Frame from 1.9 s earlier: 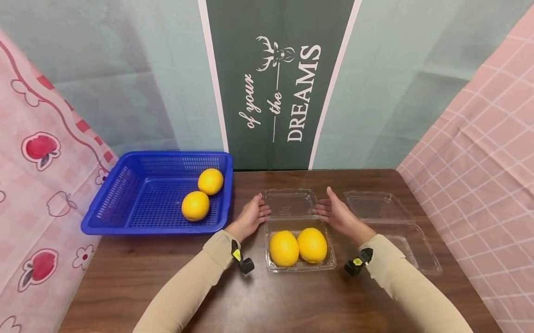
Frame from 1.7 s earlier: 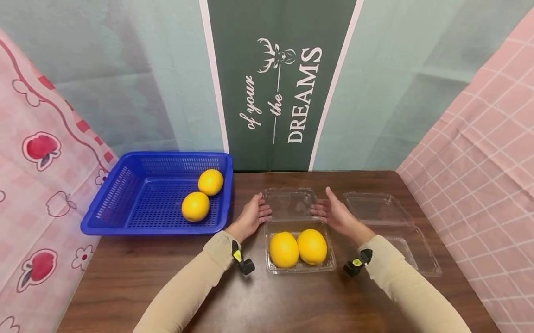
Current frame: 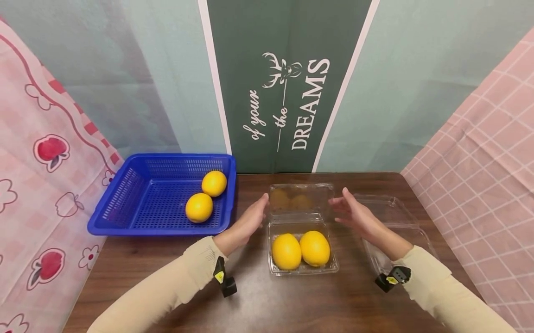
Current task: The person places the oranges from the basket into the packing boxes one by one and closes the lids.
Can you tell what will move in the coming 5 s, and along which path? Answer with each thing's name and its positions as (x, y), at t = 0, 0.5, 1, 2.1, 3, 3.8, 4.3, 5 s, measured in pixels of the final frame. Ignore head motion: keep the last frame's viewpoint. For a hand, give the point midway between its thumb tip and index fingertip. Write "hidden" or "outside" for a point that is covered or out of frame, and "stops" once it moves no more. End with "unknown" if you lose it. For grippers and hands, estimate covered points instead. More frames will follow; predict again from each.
left hand: (273, 199) (274, 203) (276, 215) (275, 243) (279, 265) (279, 270) stops
right hand: (344, 197) (344, 203) (342, 212) (348, 241) (343, 266) (344, 272) stops

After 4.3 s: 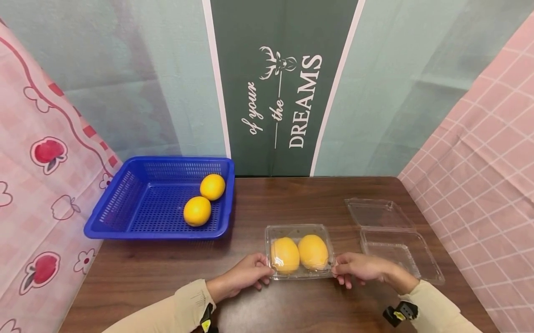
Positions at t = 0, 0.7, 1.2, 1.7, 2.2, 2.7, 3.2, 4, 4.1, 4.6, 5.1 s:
clear plastic clamshell box with two oranges: (300, 252) (301, 250) (301, 250) (300, 250) (301, 250) (297, 244) (290, 231) (279, 208) (278, 205) (275, 193) (274, 190)
left hand: (277, 276) (278, 277) (280, 281) (279, 281) (279, 282) (277, 274) (271, 255) (263, 227) (262, 223) (259, 208) (258, 204)
right hand: (341, 278) (342, 278) (343, 278) (342, 278) (342, 279) (339, 271) (327, 255) (313, 227) (312, 224) (307, 209) (305, 204)

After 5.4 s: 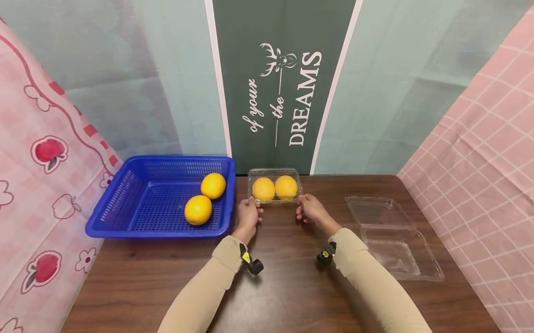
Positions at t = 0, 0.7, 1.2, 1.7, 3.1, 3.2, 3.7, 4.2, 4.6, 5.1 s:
right hand: (306, 201) (309, 200) (315, 201) (326, 211) (393, 251) (398, 254) (424, 259) stops

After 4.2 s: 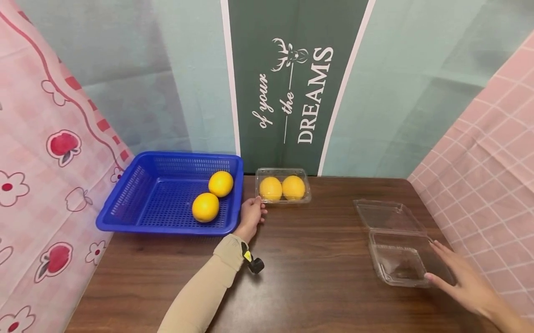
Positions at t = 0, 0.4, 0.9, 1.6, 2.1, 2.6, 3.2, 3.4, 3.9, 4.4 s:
empty clear plastic clamshell box: (402, 240) (402, 240) (402, 239) (385, 236) (370, 231) (356, 228) (352, 228) stops
left hand: (266, 201) (266, 201) (266, 201) (266, 201) (266, 202) (266, 202) (265, 201) (266, 201) (272, 210) (289, 215)
right hand: (440, 261) (440, 264) (440, 265) (422, 259) (405, 253) (389, 251) (384, 249) (384, 249) unknown

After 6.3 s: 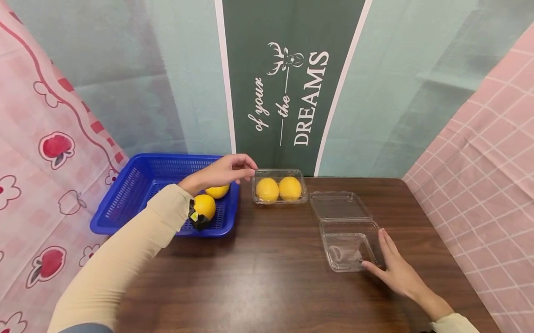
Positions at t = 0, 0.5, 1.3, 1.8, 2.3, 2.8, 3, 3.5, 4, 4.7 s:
left hand: (259, 173) (230, 185) (218, 193) (215, 195) (208, 199) (213, 195) (214, 197) (208, 203) stops
right hand: (380, 248) (379, 248) (380, 239) stops

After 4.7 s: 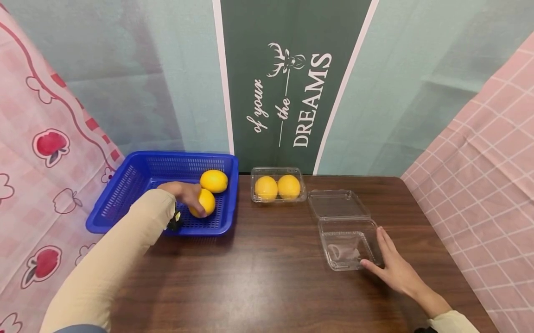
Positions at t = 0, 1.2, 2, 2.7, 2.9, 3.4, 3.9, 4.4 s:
orange: (202, 203) (197, 192) (205, 185) (219, 181) (226, 181) (249, 198) (266, 215) (289, 215)
left hand: (205, 208) (201, 197) (207, 191) (222, 188) (230, 188) (255, 203) (274, 217) (296, 217)

